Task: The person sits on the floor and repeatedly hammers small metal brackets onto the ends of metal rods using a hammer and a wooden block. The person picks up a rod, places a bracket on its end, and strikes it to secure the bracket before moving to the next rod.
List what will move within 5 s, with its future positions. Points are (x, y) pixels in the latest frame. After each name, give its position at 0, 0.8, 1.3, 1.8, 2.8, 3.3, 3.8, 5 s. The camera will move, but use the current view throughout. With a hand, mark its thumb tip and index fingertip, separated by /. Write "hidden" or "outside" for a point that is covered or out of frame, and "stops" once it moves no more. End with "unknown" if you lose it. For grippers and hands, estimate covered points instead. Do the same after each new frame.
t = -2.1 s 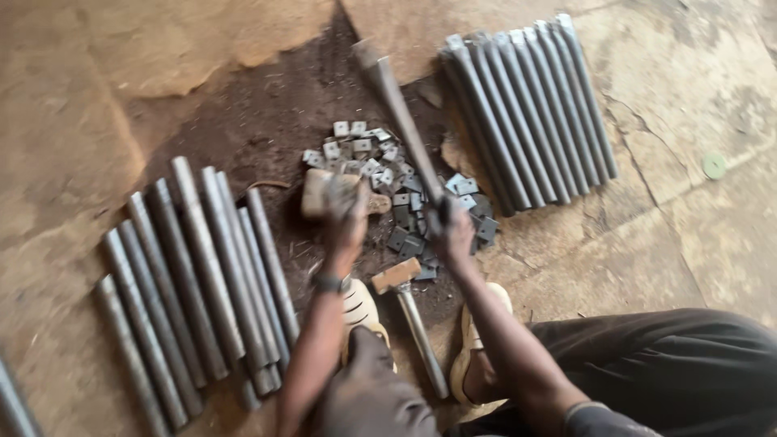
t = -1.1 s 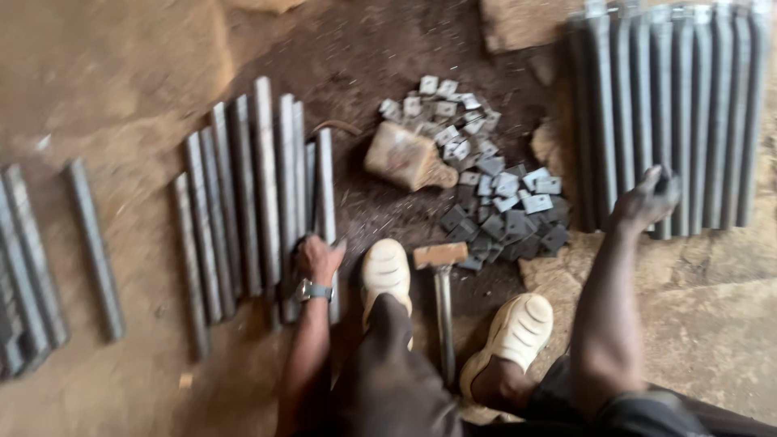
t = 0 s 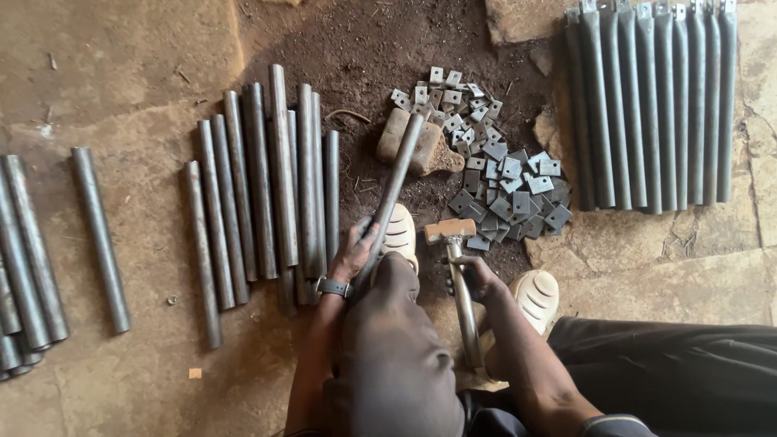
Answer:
hammer with metal handle: (459, 277) (686, 102) (451, 127) (577, 18) (535, 81) (580, 34) (550, 27) (451, 153)
steel tube rod: (391, 194) (400, 180) (404, 172) (403, 178) (402, 175) (405, 180) (404, 182) (397, 192)
left hand: (384, 217)/(390, 223) (392, 206)/(387, 220) (396, 213)/(391, 217) (395, 210)/(388, 212) (394, 224)/(384, 208) (400, 224)/(379, 205) (401, 224)/(383, 210) (398, 239)/(381, 240)
right hand: (451, 254)/(441, 259) (651, 68)/(677, 43) (456, 143)/(467, 119) (532, 31)/outside (515, 108)/(539, 82) (534, 47)/(595, 12) (532, 52)/(568, 27) (445, 173)/(467, 147)

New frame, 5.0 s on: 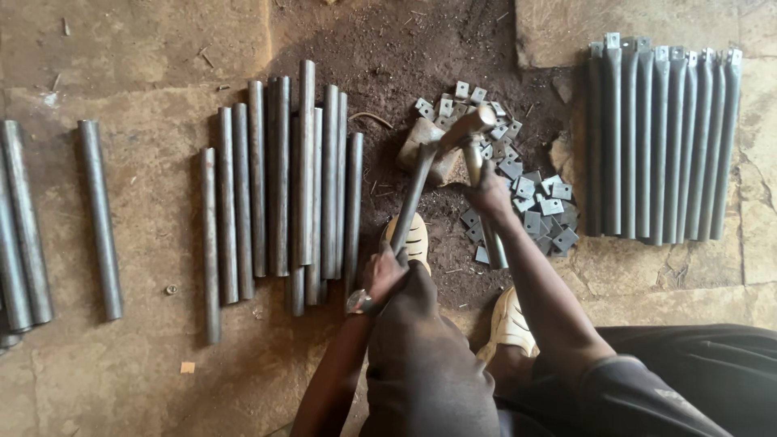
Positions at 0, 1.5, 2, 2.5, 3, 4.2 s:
hammer with metal handle: (478, 170) (464, 245) (464, 245) (464, 245) (464, 245) (461, 263)
steel tube rod: (412, 200) (472, 123) (516, 108) (522, 112) (520, 117) (512, 138)
small metal brackets with holes: hidden (510, 148) (561, 68) (556, 88) (541, 110) (530, 127)
left hand: (406, 246)/(387, 245) (499, 120)/(490, 99) (534, 113)/(531, 89) (544, 119)/(539, 96) (520, 117)/(514, 101) (514, 132)/(519, 114)
right hand: (459, 186)/(483, 163) (492, 140)/(509, 135) (575, 64)/(578, 44) (558, 87)/(562, 73) (542, 107)/(552, 98) (437, 218)/(438, 223)

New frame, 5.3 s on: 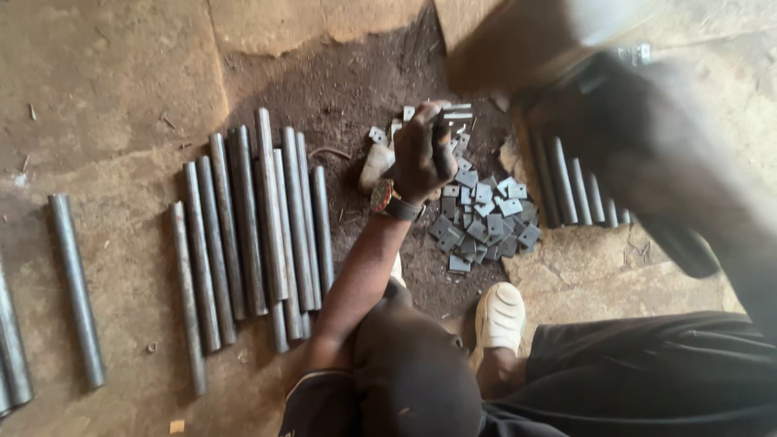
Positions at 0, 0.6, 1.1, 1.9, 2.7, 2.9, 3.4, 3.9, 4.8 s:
hammer with metal handle: (583, 109) (552, 115) (440, 283) (436, 300) (436, 300) (436, 300) (438, 296) (440, 297) (573, 74)
steel tube rod: (446, 127) (411, 110) (380, 91) (572, 118) (631, 124) (610, 137) stops
steel tube rod: (323, 237) (323, 237) (323, 237) (323, 237) (305, 248) (316, 246) (350, 228) (376, 212) (387, 209)
small metal brackets with holes: (458, 112) (424, 77) (387, 27) (547, 45) hidden hidden hidden hidden hidden
left hand: (440, 126)/(439, 112) (413, 84)/(419, 69) (381, 102)/(390, 104) (366, 197)/(336, 183) (322, 294)/(298, 289) (330, 287)/(306, 288) (356, 279)/(340, 272) (369, 250)/(367, 255) (377, 243)/(370, 252)
right hand: (537, 110)/(536, 83) (517, 142)/(515, 112) (428, 256)/(431, 265) (552, 172)/(554, 174) (628, 148)/(636, 147) (594, 160)/(601, 159) (426, 296)/(454, 282) (429, 283)/(424, 289) (481, 115)/(500, 98)

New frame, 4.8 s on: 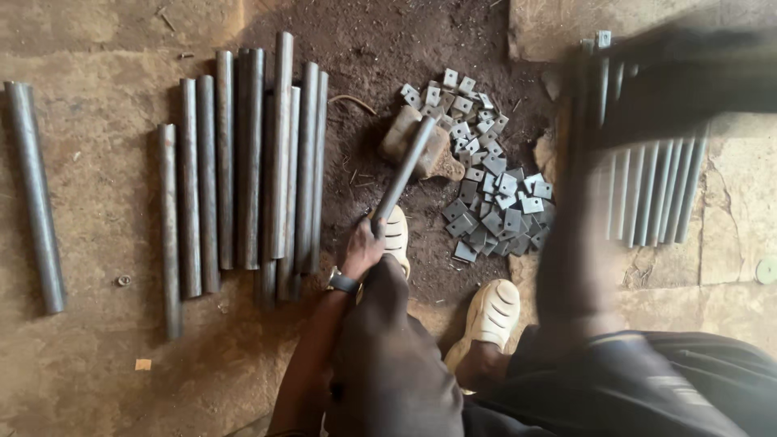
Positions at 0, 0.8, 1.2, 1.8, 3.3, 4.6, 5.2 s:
hammer with metal handle: (680, 85) (484, 138) (669, 77) (644, 100) (486, 121) (436, 254) (436, 254)
steel tube rod: (403, 178) (401, 178) (402, 180) (399, 178) (399, 189) (452, 114) (495, 101)
left hand: (385, 213)/(373, 219) (384, 209)/(371, 211) (384, 212)/(370, 219) (380, 233)/(366, 213) (391, 235)/(367, 223) (465, 124)/(453, 92) (507, 109)/(508, 83)
right hand: (539, 101)/(567, 87) (478, 123)/(489, 114) (675, 32)/(729, 6) (586, 124)/(606, 110) (468, 139)/(497, 111) (461, 157)/(473, 145) (514, 129)/(518, 126)

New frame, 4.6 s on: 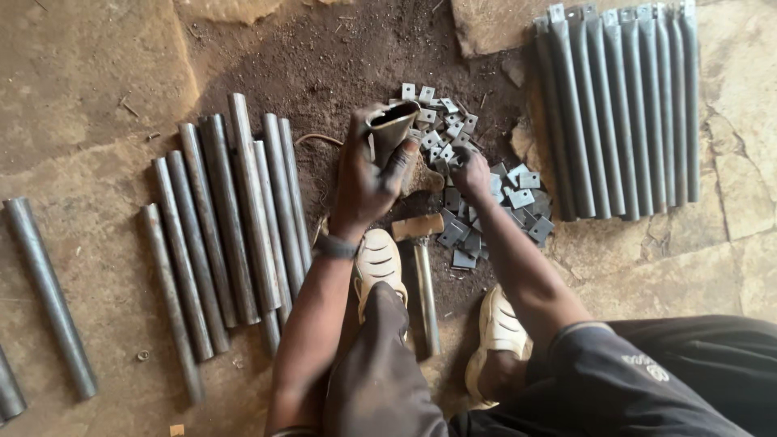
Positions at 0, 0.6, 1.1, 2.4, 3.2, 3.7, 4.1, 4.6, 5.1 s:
hammer with metal handle: (422, 269) (422, 269) (422, 269) (422, 269) (442, 256) (649, 94) (631, 121) (496, 209) (440, 282)
steel tube rod: (388, 140) (394, 140) (405, 160) (422, 147) (393, 171) (411, 175) (410, 170) (359, 137) (342, 121)
small metal brackets with holes: hidden (484, 135) (448, 70) (452, 76) (446, 105) (468, 86) (467, 81) (391, 36) (350, 13)
left hand: (410, 143)/(391, 114) (438, 125)/(432, 99) (445, 111)/(435, 80) (427, 89)/(434, 72) (423, 115)/(426, 98) (440, 101)/(445, 82) (438, 99)/(446, 83) (393, 94)/(384, 67) (393, 96)/(374, 86)
right hand: (438, 162)/(449, 146) (478, 126)/(482, 121) (457, 77)/(461, 63) (505, 81)/(500, 60) (419, 209)/(426, 201) (591, 97)/(586, 88) (557, 88)/(566, 58) (483, 181)/(492, 171) (438, 240)/(451, 249)

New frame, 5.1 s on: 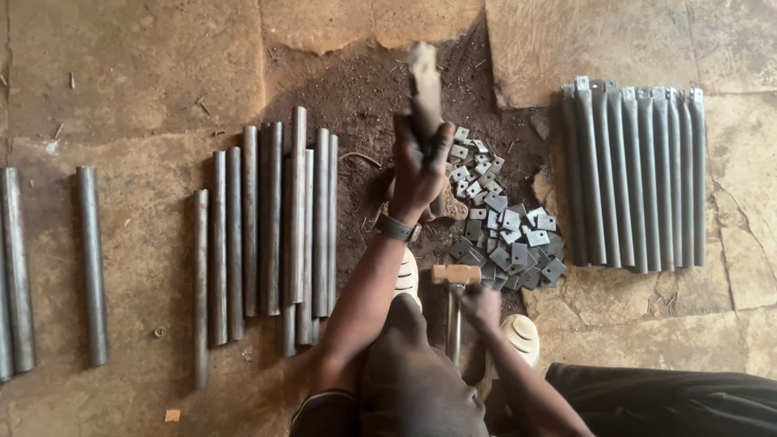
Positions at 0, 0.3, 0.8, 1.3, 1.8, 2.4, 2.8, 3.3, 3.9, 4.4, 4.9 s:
hammer with metal handle: (454, 310) (454, 319) (454, 319) (454, 319) (454, 319) (451, 308) (455, 308) (458, 313) (571, 216) (516, 164) hidden
steel tube rod: (427, 127) (464, 150) (699, 160) (696, 170) (670, 179) stops
steel tube rod: (322, 222) (322, 222) (322, 222) (322, 222) (318, 214) (336, 215) (385, 235) (394, 241) (402, 235) (405, 230) (406, 229)
left hand: (446, 128)/(429, 118) (456, 134)/(445, 129) (360, 245)/(326, 225) (310, 308)/(273, 287) (310, 296)/(298, 295) (357, 279)/(337, 267) (384, 289)/(382, 283) (382, 290)/(382, 273) (389, 271)/(381, 279) (392, 278)/(385, 294) (395, 279)/(384, 283)
right hand: (456, 271)/(466, 282) (466, 233)/(485, 210) (654, 186)/(666, 188) (666, 198)/(677, 200) (658, 181)/(656, 188) (446, 287)/(469, 278) (436, 322)/(460, 303) (456, 298)/(444, 298) (554, 221)/(560, 210) (495, 158)/(517, 138) unknown

